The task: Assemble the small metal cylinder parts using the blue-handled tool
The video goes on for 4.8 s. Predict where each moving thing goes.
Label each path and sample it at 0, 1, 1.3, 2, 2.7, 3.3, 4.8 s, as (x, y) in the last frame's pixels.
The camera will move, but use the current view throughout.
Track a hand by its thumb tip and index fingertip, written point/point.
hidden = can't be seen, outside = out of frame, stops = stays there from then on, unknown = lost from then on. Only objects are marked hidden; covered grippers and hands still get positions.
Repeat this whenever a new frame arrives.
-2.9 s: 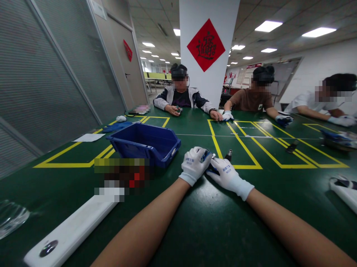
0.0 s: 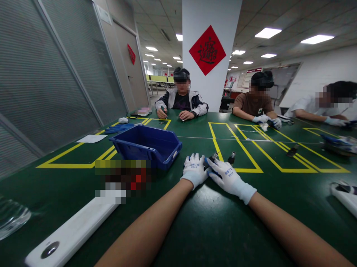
small black and metal cylinder part: (213, 159) (207, 151) (204, 141) (203, 133) (206, 130) stops
left hand: (209, 169)/(204, 156) (208, 162)/(201, 151) (205, 153)/(199, 145) (203, 143)/(198, 137) (205, 135)/(202, 131) (203, 131)/(204, 130) unknown
right hand: (211, 175)/(208, 160) (206, 159)/(202, 152) (203, 148)/(201, 143) (200, 137)/(200, 133) (202, 131)/(202, 129) (202, 131)/(203, 127) (201, 131)/(202, 126)

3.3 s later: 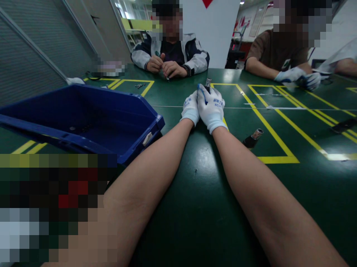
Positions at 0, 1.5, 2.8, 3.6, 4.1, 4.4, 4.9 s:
small black and metal cylinder part: (208, 85) (204, 86) (202, 98) stops
right hand: (199, 93)/(202, 86) (198, 94)/(199, 84) (213, 110)/(225, 93) (202, 135)/(204, 140) (344, 172)/(322, 164) outside (336, 148)/(339, 139)

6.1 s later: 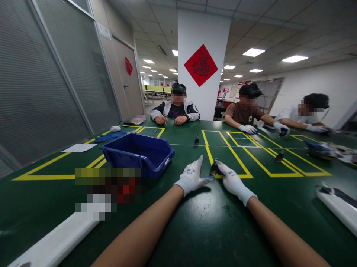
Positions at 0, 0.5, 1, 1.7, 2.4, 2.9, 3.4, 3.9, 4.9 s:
small black and metal cylinder part: (214, 168) (203, 172) (204, 173) (203, 173) (205, 173) (205, 173) (204, 173) (200, 166) (212, 181)
left hand: (212, 179)/(203, 157) (211, 180)/(207, 167) (211, 180)/(207, 168) (209, 180)/(204, 165) (210, 181)/(205, 167) (211, 180)/(206, 168) (211, 181)/(206, 168) (205, 169)/(198, 169) (214, 189)/(206, 183)
right hand: (225, 177)/(215, 163) (224, 171)/(217, 161) (218, 177)/(211, 174) (219, 181)/(206, 171) (215, 181)/(205, 167) (220, 178)/(214, 159) (225, 174)/(222, 160) (219, 178)/(211, 162) unknown

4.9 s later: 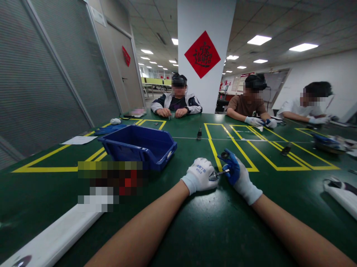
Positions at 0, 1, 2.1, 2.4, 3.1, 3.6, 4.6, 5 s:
small black and metal cylinder part: (216, 174) (217, 175) (216, 177) (216, 174) (213, 165) stops
left hand: (219, 182)/(211, 176) (219, 182)/(210, 177) (220, 185)/(216, 174) (219, 181)/(214, 173) (214, 171)/(210, 167) (212, 167)/(207, 165) (213, 174)/(208, 155) (214, 174)/(208, 155)

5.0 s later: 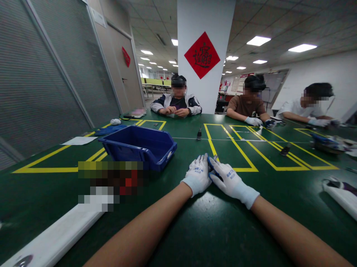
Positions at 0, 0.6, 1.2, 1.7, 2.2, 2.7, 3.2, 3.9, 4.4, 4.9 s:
small black and metal cylinder part: (211, 165) (209, 160) (208, 159) (205, 146) (202, 137) (200, 132) (202, 130) (201, 131) (202, 128) (204, 124)
right hand: (212, 177)/(210, 159) (211, 179)/(207, 161) (209, 176)/(205, 162) (204, 154)/(201, 146) (199, 143)/(198, 137) (197, 137)/(197, 132) (199, 135)/(199, 129) (199, 135)/(198, 132) (201, 134)/(198, 129) (201, 131)/(201, 124)

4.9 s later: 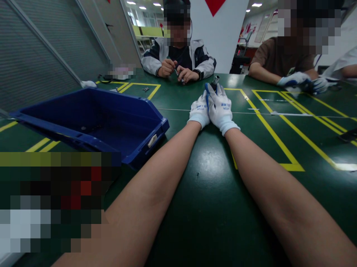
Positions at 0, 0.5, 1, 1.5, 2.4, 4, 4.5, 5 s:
small black and metal cylinder part: (216, 84) (220, 82) (208, 93) (205, 98) stops
small black and metal cylinder part: (349, 136) (349, 136) (349, 136) (349, 136) (349, 136) (349, 136) (354, 133) (324, 129)
left hand: (211, 103)/(206, 91) (205, 92)/(199, 93) (198, 99)/(196, 99) (194, 99)/(190, 90) (203, 115)/(198, 120) (218, 147)/(208, 142) (220, 146)/(209, 141) (220, 144)/(210, 139)
right hand: (209, 99)/(210, 85) (211, 97)/(212, 82) (205, 103)/(203, 95) (204, 106)/(201, 99) (204, 121)/(209, 110) (340, 146)/(355, 141) (323, 138)/(340, 133) (304, 137)/(311, 130)

